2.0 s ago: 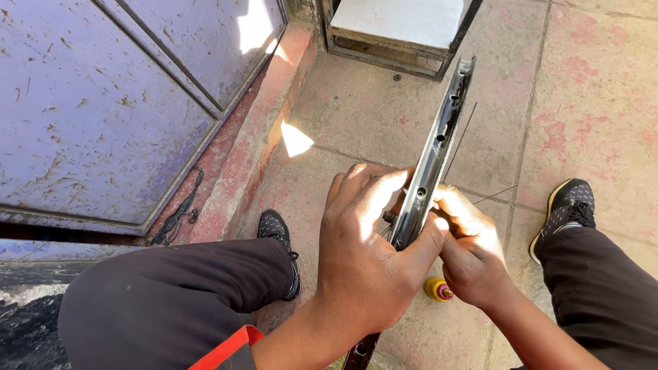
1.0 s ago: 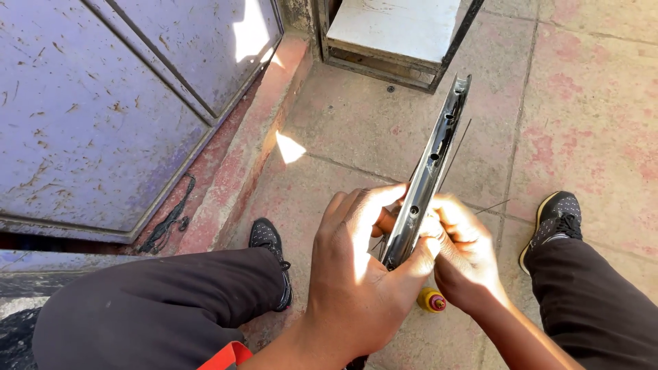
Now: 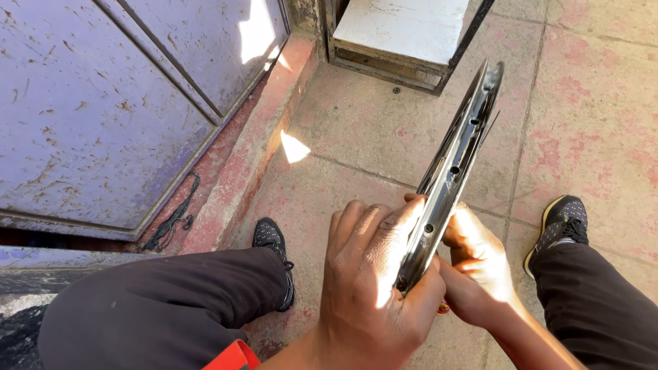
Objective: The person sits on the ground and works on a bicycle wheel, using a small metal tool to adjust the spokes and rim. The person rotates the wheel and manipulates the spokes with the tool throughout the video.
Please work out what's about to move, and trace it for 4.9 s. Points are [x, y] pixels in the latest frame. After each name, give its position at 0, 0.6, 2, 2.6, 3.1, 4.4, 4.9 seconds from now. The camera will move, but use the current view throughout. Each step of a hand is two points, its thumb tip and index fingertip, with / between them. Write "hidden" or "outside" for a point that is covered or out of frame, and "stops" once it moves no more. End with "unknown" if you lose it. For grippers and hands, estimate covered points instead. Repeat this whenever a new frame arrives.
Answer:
left hand: [427, 263]/[432, 207] [426, 246]/[426, 201] [432, 248]/[433, 193] [431, 244]/[430, 192] [431, 240]/[432, 190] [434, 243]/[428, 185] [435, 249]/[432, 206]
right hand: [422, 262]/[412, 203] [431, 210]/[437, 203] [437, 230]/[412, 217] [436, 211]/[446, 195] [430, 233]/[416, 205] [431, 215]/[418, 214] [435, 215]/[435, 211]

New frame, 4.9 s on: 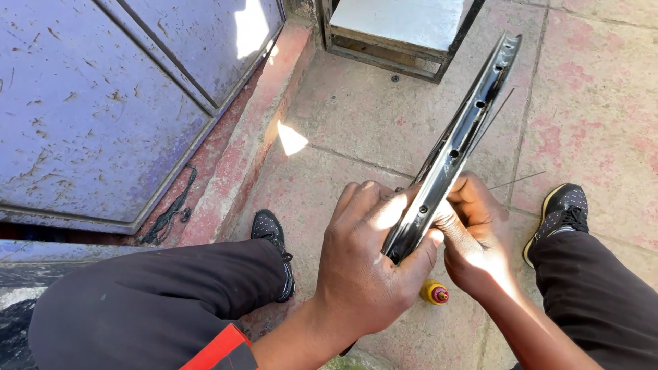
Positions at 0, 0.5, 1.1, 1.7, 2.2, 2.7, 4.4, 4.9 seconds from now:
black bicycle wheel with spokes: [427, 202] [415, 202] [428, 206] [415, 200] [414, 201] [431, 206] [409, 209] [408, 207]
small metal spoke wrench: hidden [437, 207] [448, 196] [430, 199] [430, 209] [438, 216] hidden hidden
left hand: [429, 239]/[426, 195] [426, 240]/[422, 214] [430, 243]/[414, 244] [420, 238]/[423, 197] [425, 241]/[428, 200] [423, 245]/[413, 240] [404, 229]/[392, 228] [403, 231]/[406, 215]
right hand: [431, 205]/[431, 201] [435, 201]/[436, 192] [443, 190]/[447, 189] [424, 205]/[422, 200] [429, 203]/[432, 198] [430, 225]/[435, 217] unknown

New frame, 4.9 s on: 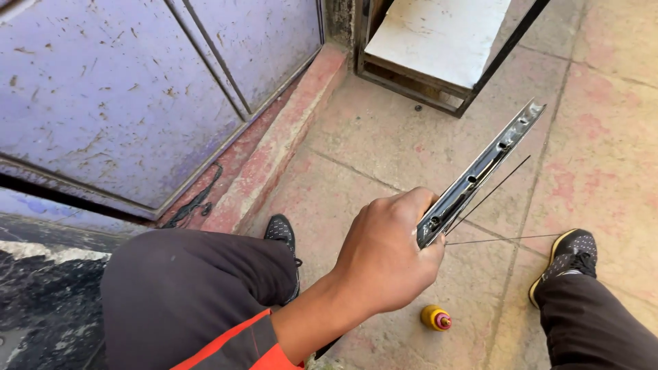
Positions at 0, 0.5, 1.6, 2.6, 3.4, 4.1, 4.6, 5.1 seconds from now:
black bicycle wheel with spokes: [437, 218] [432, 223] [435, 215] [446, 208] [442, 196] [464, 194] [445, 209] [469, 216]
small metal spoke wrench: hidden hidden [434, 233] [447, 227] [451, 199] [470, 202] hidden hidden
left hand: [430, 238]/[434, 225] [429, 237]/[431, 222] [443, 238]/[454, 211] [457, 237]/[468, 203] outside unknown

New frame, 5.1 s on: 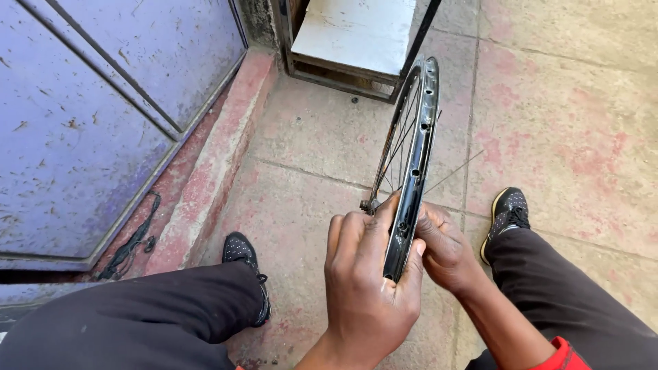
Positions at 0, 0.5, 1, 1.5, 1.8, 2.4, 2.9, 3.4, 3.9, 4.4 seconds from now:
left hand: [413, 248]/[398, 194] [421, 250]/[398, 206] [411, 247]/[398, 218] [407, 234]/[395, 187] [424, 249]/[417, 194] [422, 244]/[405, 190] [418, 253]/[406, 195] [420, 227]/[399, 179] stops
right hand: [414, 211]/[402, 232] [408, 248]/[414, 208] [411, 211]/[422, 180] [403, 232]/[401, 201] [416, 209]/[408, 204] [420, 195]/[424, 186] [424, 215]/[381, 228] [413, 209]/[403, 202] [430, 196]/[398, 204] [413, 195]/[405, 179]

